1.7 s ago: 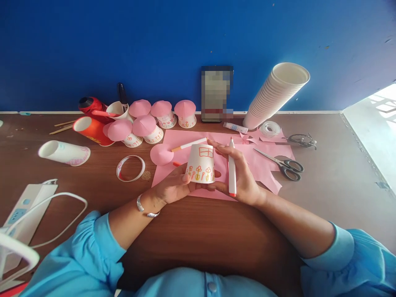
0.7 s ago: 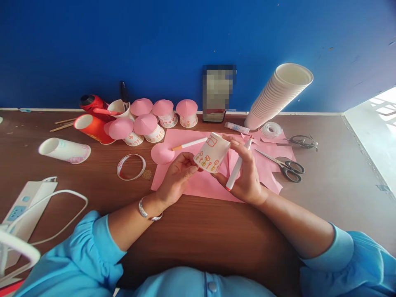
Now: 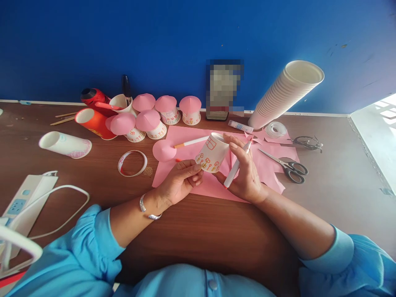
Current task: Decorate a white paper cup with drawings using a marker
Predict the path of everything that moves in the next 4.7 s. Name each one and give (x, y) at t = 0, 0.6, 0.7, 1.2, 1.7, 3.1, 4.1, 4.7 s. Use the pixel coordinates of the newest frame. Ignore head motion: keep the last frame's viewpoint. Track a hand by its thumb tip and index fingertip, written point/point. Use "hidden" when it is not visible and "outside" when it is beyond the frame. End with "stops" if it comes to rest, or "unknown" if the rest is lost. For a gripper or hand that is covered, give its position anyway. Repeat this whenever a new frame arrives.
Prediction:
white paper cup with flower and window drawings: (212, 153) (213, 153) (213, 153) (213, 153) (210, 157) (202, 162) (200, 157) (203, 162)
left hand: (202, 166)/(195, 173) (200, 163)/(195, 169) (200, 164)/(198, 169) (201, 165)/(196, 172) (213, 183)/(197, 147) (196, 178)/(212, 158) (187, 166)/(209, 157) (207, 184)/(208, 149)
right hand: (211, 172)/(229, 145) (214, 172)/(236, 143) (214, 171)/(235, 144) (212, 174)/(236, 138) (211, 176)/(230, 142) (212, 185)/(226, 141) (213, 178)/(227, 141) (215, 167)/(221, 143)

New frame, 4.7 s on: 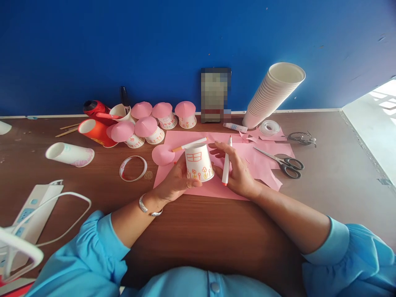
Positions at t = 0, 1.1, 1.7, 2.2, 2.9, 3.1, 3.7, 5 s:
white marker with red end: (227, 161) (240, 168) (245, 205) (242, 202) (240, 201) (239, 201) (243, 205) (245, 204)
left hand: (203, 183)/(204, 150) (198, 179)/(201, 155) (203, 184)/(200, 149) (205, 187)/(201, 146) (208, 188)/(196, 138) (208, 187)/(196, 138) (209, 188)/(195, 137) (206, 187)/(197, 141)
right hand: (211, 167)/(214, 143) (225, 167)/(218, 145) (219, 194)/(217, 195) (216, 188)/(216, 191) (215, 186)/(215, 189) (214, 185)/(215, 189) (217, 190)/(216, 193) (223, 187)/(214, 189)

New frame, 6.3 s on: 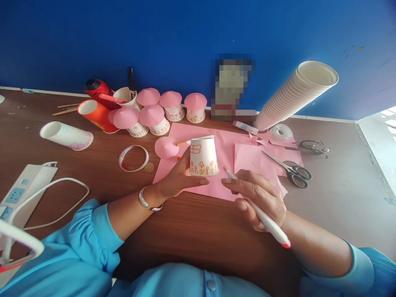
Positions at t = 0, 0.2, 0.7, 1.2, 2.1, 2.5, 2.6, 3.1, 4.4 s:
white marker with red end: (257, 209) (256, 212) (250, 210) (248, 208) (249, 215) (246, 214) (246, 213) (249, 210) (254, 209)
left hand: (211, 181)/(208, 145) (211, 182)/(208, 144) (212, 186)/(209, 147) (213, 186)/(211, 149) (215, 187)/(210, 144) (216, 188)/(212, 145) (216, 188)/(212, 145) (215, 190)/(211, 145) (208, 181)/(213, 148)
right hand: (237, 200)/(222, 181) (232, 195)/(227, 194) (228, 190)/(223, 193) (226, 189)/(221, 191) (227, 196)/(221, 197) (226, 193)/(219, 194) (225, 193)/(218, 193) (226, 192)/(221, 195) (228, 189)/(223, 193)

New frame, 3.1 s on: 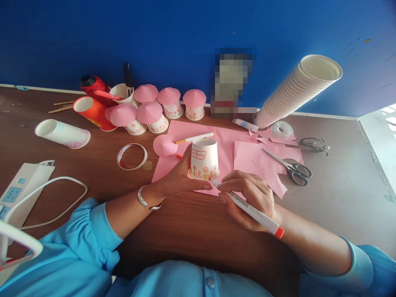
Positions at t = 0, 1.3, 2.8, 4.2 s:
white marker with red end: (249, 209) (254, 208) (255, 205) (258, 185)
left hand: (214, 189)/(210, 142) (207, 179)/(212, 146) (204, 179)/(212, 148) (202, 180)/(212, 152)
right hand: (226, 190)/(220, 194) (228, 188)/(222, 191) (229, 186)/(224, 189) (232, 184)/(234, 171)

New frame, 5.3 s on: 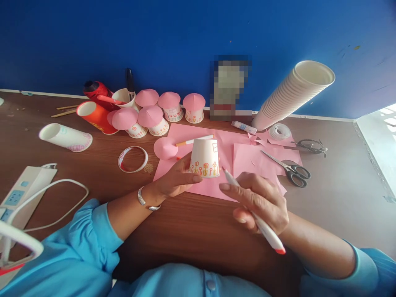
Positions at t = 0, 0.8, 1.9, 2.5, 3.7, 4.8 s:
white marker with red end: (254, 212) (247, 213) (247, 212) (248, 208) (242, 166) (246, 209)
left hand: (204, 179)/(212, 155) (208, 181)/(213, 155) (208, 181)/(213, 156) (206, 180)/(211, 155) (202, 181)/(215, 155) (212, 182)/(211, 146)
right hand: (240, 212)/(222, 185) (226, 195)/(222, 200) (228, 196)/(224, 201) (229, 190)/(226, 197) (215, 179)/(224, 153) (227, 192)/(223, 196)

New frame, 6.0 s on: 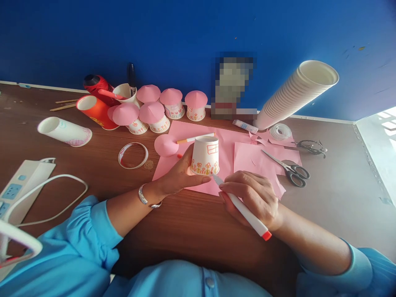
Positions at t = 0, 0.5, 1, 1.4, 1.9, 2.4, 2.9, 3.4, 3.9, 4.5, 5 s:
white marker with red end: (241, 206) (240, 207) (249, 204) (246, 203) (246, 203) (254, 203) (248, 202) (250, 204) (250, 201) (261, 191) (243, 163)
left hand: (214, 179)/(213, 143) (215, 179)/(213, 144) (213, 177)/(212, 142) (213, 178)/(212, 144) (213, 177)/(212, 143) (205, 172)/(211, 146) (204, 175)/(211, 148) (205, 175)/(212, 149) (204, 175)/(213, 149) (202, 174)/(211, 152) (196, 182)/(217, 162)
right hand: (226, 189)/(219, 191) (224, 188)/(219, 192) (230, 187)/(225, 191) (226, 185)/(224, 189) (227, 186)/(224, 191) (233, 185)/(230, 187) (230, 185)/(228, 188) (230, 187)/(227, 192) (231, 184)/(228, 188) (239, 185)/(233, 178) (216, 182)/(228, 151)

